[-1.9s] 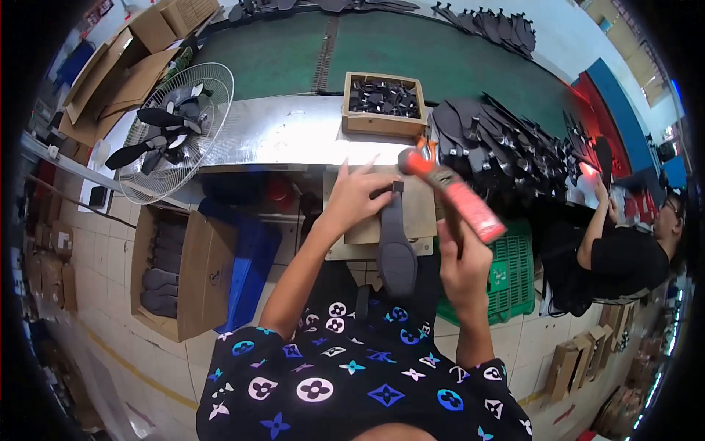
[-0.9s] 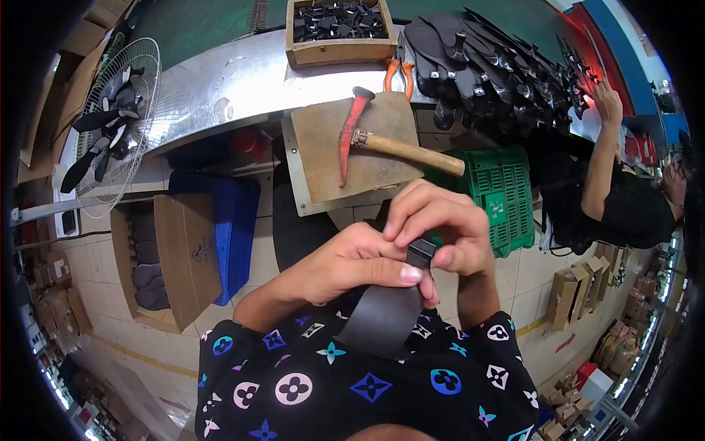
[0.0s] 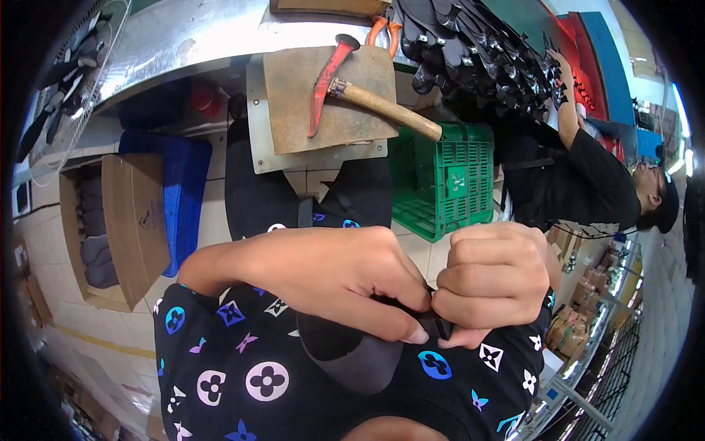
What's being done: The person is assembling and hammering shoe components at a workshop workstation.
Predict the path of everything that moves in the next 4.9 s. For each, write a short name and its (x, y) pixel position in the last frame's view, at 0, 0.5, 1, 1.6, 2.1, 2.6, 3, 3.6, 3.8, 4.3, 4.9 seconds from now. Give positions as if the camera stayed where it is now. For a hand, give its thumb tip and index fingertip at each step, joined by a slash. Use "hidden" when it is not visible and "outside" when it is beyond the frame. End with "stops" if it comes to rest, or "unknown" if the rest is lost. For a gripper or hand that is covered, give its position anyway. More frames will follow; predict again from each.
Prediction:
red-headed hammer with wooden handle: (358, 97) (358, 97) (358, 97) (358, 97) (417, 213) (442, 173) (490, 131) (402, 52) (382, 47) (349, 64) (372, 60)
black heeled shoe sole: (358, 347) (322, 221) hidden hidden hidden hidden hidden hidden hidden hidden hidden
black heeled shoe sole: hidden hidden (459, 13) (230, 38) (307, 111) (307, 111) (307, 111) (292, 111) (299, 121) (321, 144) (323, 145)
small black heel tip: hidden hidden hidden hidden hidden outside outside (370, 69) (355, 56) (336, 69) (342, 65)
left hand: (404, 338)/(418, 322) (320, 147)/(316, 135) (78, 90)/(61, 102) (250, 27)/outside (310, 37)/(308, 6) outside outside (318, 58)/(310, 28) (322, 60)/(316, 46) (334, 80)/(330, 61) (331, 75)/(336, 57)
right hand: (436, 336)/(437, 295) (432, 177)/(427, 116) (447, 12)/(462, 6) (359, 83)/(399, 45) (401, 208)/(400, 226) (420, 171)/(424, 157) (462, 105)/(456, 86) (367, 87)/(379, 56) (361, 70)/(366, 57) (350, 72)/(353, 52) (358, 79)/(371, 64)

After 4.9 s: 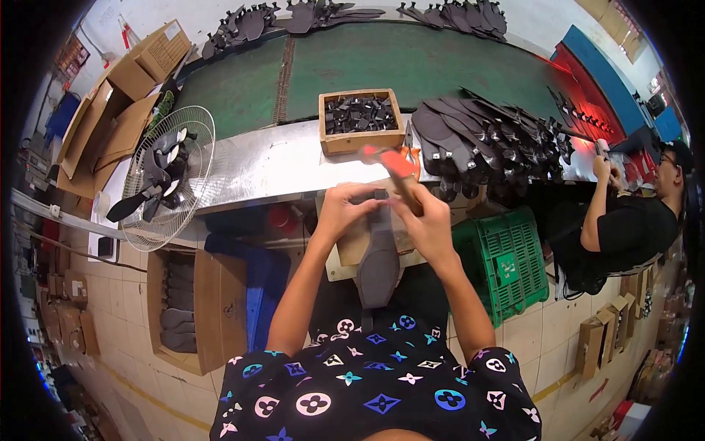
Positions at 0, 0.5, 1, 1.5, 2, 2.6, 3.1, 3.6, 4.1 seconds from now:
red-headed hammer with wooden handle: (402, 185) (420, 196) (477, 207) (448, 207) (382, 226) (390, 240) stops
black heeled shoe sole: (379, 256) (380, 255) (378, 254) (384, 270) (391, 334) (392, 347) (345, 252) (174, 152) hidden
black heeled shoe sole: hidden hidden hidden hidden hidden hidden hidden (531, 118) (343, 187)
small black heel tip: (380, 194) (382, 195) (376, 198) (385, 221) (409, 280) (449, 324) (339, 183) hidden hidden
left hand: (376, 202)/(377, 187) (379, 208)/(377, 186) (379, 216)/(359, 168) (384, 232)/(383, 223) (409, 298)/(417, 309) (433, 336)/(433, 356) (340, 198)/(337, 191) (196, 177)/(183, 172) (329, 170)/(316, 149)
right hand: (390, 205)/(397, 192) (424, 228)/(427, 217) (439, 246)/(443, 232) (439, 243)/(445, 227) (409, 253)/(399, 238) (450, 335)/(444, 312) (446, 216)/(434, 180) (537, 123)/(543, 136) (360, 211)/(372, 167)

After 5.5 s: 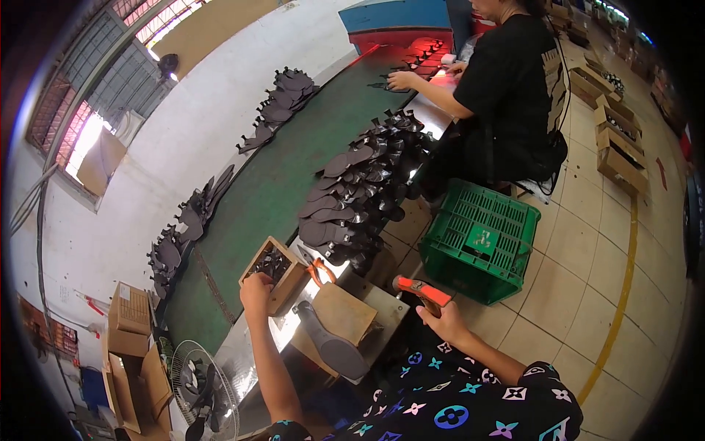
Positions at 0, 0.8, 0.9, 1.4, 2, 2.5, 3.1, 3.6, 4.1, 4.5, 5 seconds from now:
red-headed hammer with wooden handle: (427, 302) (385, 282) (371, 293) (362, 286) (322, 278) (314, 283) (318, 281) (377, 297) (322, 322) (327, 306) (340, 332)
black heeled shoe sole: (328, 342) (328, 342) (328, 342) (328, 342) (339, 339) (365, 335) (367, 338) (368, 340) (371, 336) (391, 365) (395, 412)
small black heel tip: hidden (301, 324) (322, 340) (329, 337) (316, 308) (317, 310) (321, 312) (322, 316) (324, 311) (349, 334) (371, 376)
left hand: (270, 287)/(268, 281) (304, 338)/(296, 335) (322, 357)/(317, 353) (331, 346)/(316, 339) (304, 306)/(292, 300) (326, 315)/(315, 306) (324, 317)/(317, 308) (335, 324)/(299, 306) (337, 324)/(305, 305) (352, 347)/(354, 344) (371, 392)/(389, 387)
right hand: (418, 308)/(420, 308) (359, 317)/(347, 305) (341, 336)/(331, 322) (336, 337)/(330, 325) (318, 315)/(323, 305) (318, 309)/(316, 302) (323, 306)/(327, 306) (340, 341)/(335, 329) (339, 330)/(332, 323) (338, 312)/(332, 299) (376, 381)/(365, 370)

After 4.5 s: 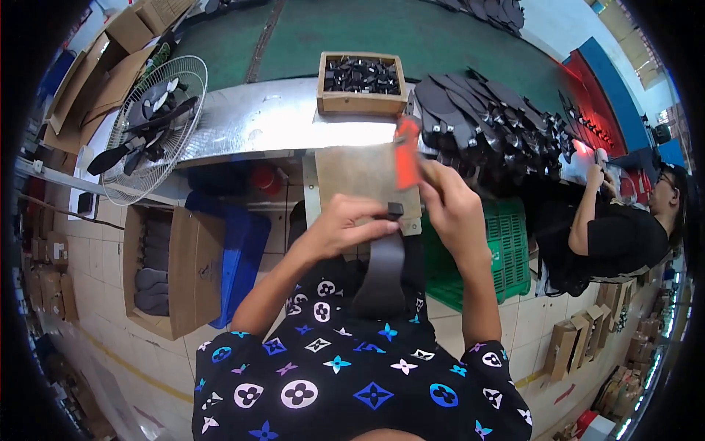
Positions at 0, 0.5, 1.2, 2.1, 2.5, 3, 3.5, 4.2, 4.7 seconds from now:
red-headed hammer with wooden handle: (416, 168) (382, 195) stops
orange-handled pliers: (410, 108) (410, 108) (410, 108) (410, 116) (420, 112) (414, 168) (423, 251) (422, 287) (421, 311)
black heeled shoe sole: (383, 270) (378, 318) (366, 345) (336, 268) (327, 265) (354, 274) (368, 317) (361, 347) (363, 363)
small black heel tip: (394, 208) (417, 282) (438, 343) (326, 205) (312, 199) (365, 207) (381, 255) (372, 287) (377, 305)
left hand: (387, 223)/(383, 221) (407, 300)/(418, 308) (418, 352)/(419, 359) (331, 218)/(340, 227) (317, 210)/(329, 211) (366, 222)/(384, 224) (382, 268)/(394, 283) (374, 301)/(387, 309) (378, 319)/(392, 325)
right hand: (420, 184)/(425, 168) (426, 294)/(410, 267) (438, 355)/(436, 320) (389, 125)/(408, 128) (413, 111)/(422, 129) (428, 197)/(411, 202) (460, 278)/(434, 255) (438, 314)/(440, 288) (433, 335)/(437, 308)

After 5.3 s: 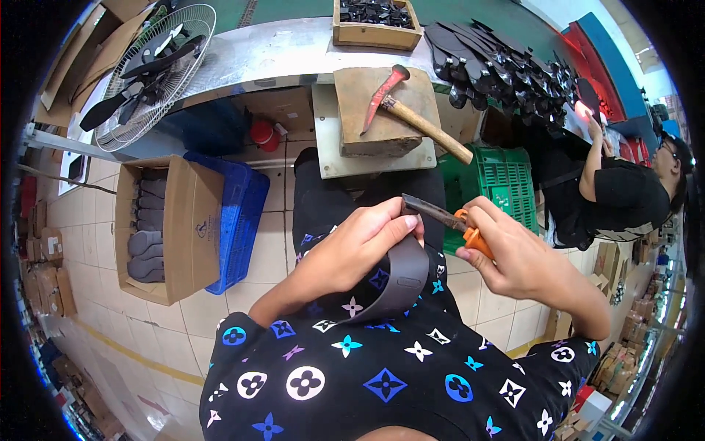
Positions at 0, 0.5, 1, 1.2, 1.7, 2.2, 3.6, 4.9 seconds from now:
orange-handled pliers: (458, 224) (464, 186) (428, 50) (420, 44) (428, 54) stops
black heeled shoe sole: (403, 276) (393, 257) (354, 235) (343, 238) (344, 283) (389, 183) hidden hidden
small black heel tip: (410, 204) (395, 181) (357, 149) (341, 150) (349, 179) (392, 108) hidden hidden
left hand: (413, 219)/(414, 234) (395, 196)/(403, 217) (357, 162)/(379, 175) (341, 163)/(369, 179) (336, 203)/(363, 211) (396, 114)/(403, 135) (418, 102)/(409, 92) (447, 63)/(432, 50)
right hand: (463, 256)/(468, 229) (473, 219)/(472, 190) (429, 56)/(437, 60) (418, 53)/(424, 52) (385, 116)/(347, 113) (435, 155)/(413, 153) (466, 119)/(461, 114) (512, 20)/(470, 29)

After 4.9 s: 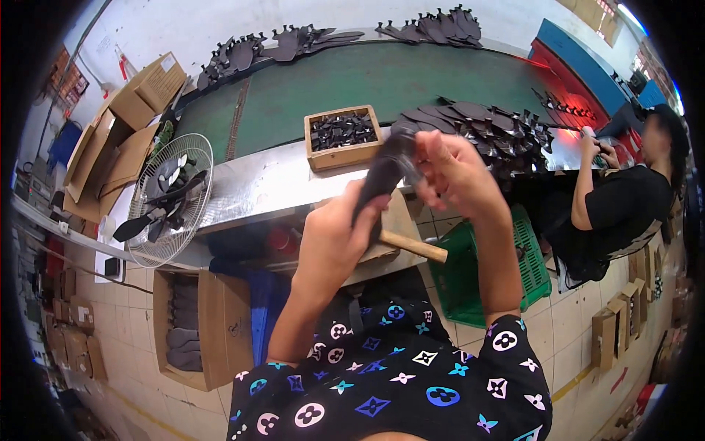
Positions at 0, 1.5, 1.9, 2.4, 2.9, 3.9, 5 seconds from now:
red-headed hammer with wooden handle: (402, 241) (471, 242) (457, 182) (450, 197) (443, 209) (390, 186) (401, 191)
black heeled shoe sole: (386, 176) (365, 250) (365, 250) (365, 250) (365, 250) (371, 261) (378, 260)
small black heel tip: hidden hidden (394, 179) (402, 229) (397, 227) (369, 206) (368, 211)
left hand: (383, 203)/(370, 193) (330, 131)/(330, 128) (380, 191)/(385, 173) (386, 240)/(395, 220) (393, 236)/(387, 207) (372, 215)/(367, 202) (367, 219)/(369, 207)
right hand: (427, 138)/(400, 157) (446, 245)/(441, 245) (419, 209)/(411, 190) (409, 229)/(402, 219) (402, 238)/(400, 225) (378, 201)/(377, 190) (397, 215)/(398, 204)

